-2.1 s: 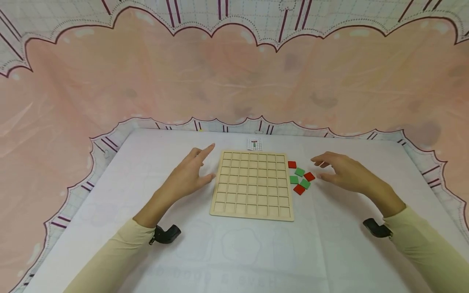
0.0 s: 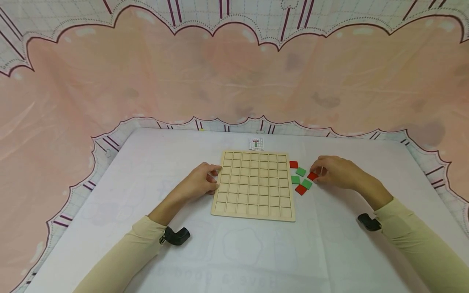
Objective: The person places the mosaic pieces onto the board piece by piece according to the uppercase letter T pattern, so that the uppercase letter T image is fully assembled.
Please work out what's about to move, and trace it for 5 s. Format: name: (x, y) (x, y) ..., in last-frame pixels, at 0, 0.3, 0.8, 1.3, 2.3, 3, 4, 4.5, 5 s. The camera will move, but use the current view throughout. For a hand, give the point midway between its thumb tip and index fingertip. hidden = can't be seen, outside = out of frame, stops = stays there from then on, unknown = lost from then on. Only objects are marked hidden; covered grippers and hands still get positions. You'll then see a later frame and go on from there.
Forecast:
red square tile: (312, 176) (312, 176) (311, 173) (305, 168) (287, 162) (275, 160) (256, 161) (249, 163) (245, 164)
right hand: (307, 178) (308, 178) (306, 175) (300, 170) (283, 164) (271, 162) (251, 163) (243, 164) (240, 164)

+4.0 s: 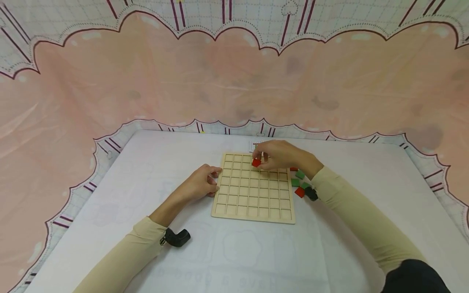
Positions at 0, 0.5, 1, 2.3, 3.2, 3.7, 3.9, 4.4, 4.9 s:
red square tile: (256, 163) (249, 165) stops
right hand: (251, 165) (244, 166) (241, 166) (273, 165) (289, 167) stops

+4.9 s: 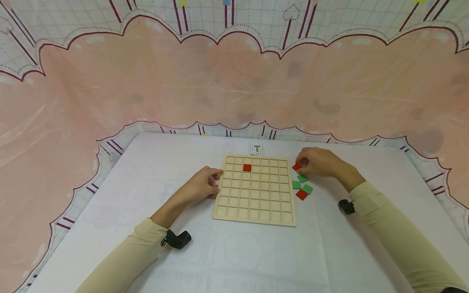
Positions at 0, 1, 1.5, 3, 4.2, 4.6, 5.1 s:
red square tile: (297, 167) (294, 161) (286, 160) (264, 164) (255, 168) stops
right hand: (292, 169) (289, 164) (281, 162) (258, 167) (250, 169) (252, 168) (263, 165)

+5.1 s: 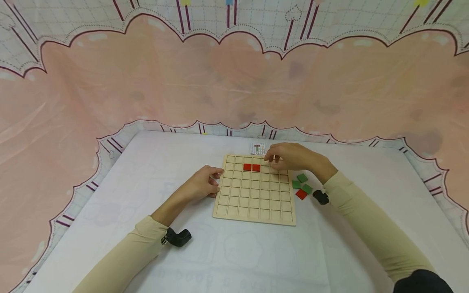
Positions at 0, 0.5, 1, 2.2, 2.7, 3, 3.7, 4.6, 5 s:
red square tile: (301, 195) (301, 195) (301, 195) (301, 195) (301, 192) (300, 192) (299, 187) (292, 177) (285, 173)
right hand: (263, 165) (276, 170) (285, 176) (295, 195) (296, 193) (296, 193) (295, 188) (286, 179) (280, 176)

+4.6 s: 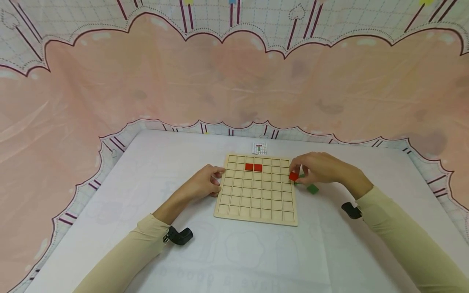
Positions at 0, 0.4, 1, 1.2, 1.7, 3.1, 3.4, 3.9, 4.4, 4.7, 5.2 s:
red square tile: (294, 177) (287, 173) (279, 169) (277, 169) (271, 168) (267, 169) stops
right hand: (289, 179) (282, 176) (274, 171) (271, 171) (266, 170) (262, 168) (263, 168) (266, 168) (274, 170) (279, 171) (288, 176)

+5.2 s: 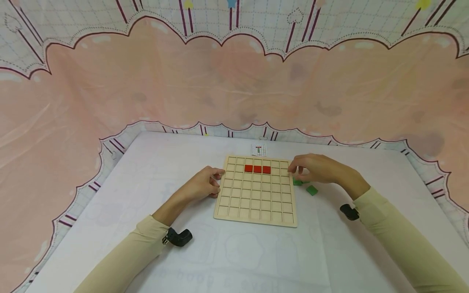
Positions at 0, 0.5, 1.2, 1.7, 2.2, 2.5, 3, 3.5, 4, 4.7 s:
green square tile: (304, 179) (304, 179) (305, 179) (306, 179) (306, 178) (305, 178) (305, 176) (303, 174) (296, 171) (285, 170)
right hand: (287, 177) (296, 181) (301, 180) (301, 180) (301, 180) (301, 180) (301, 179) (299, 176) (292, 172) (280, 171)

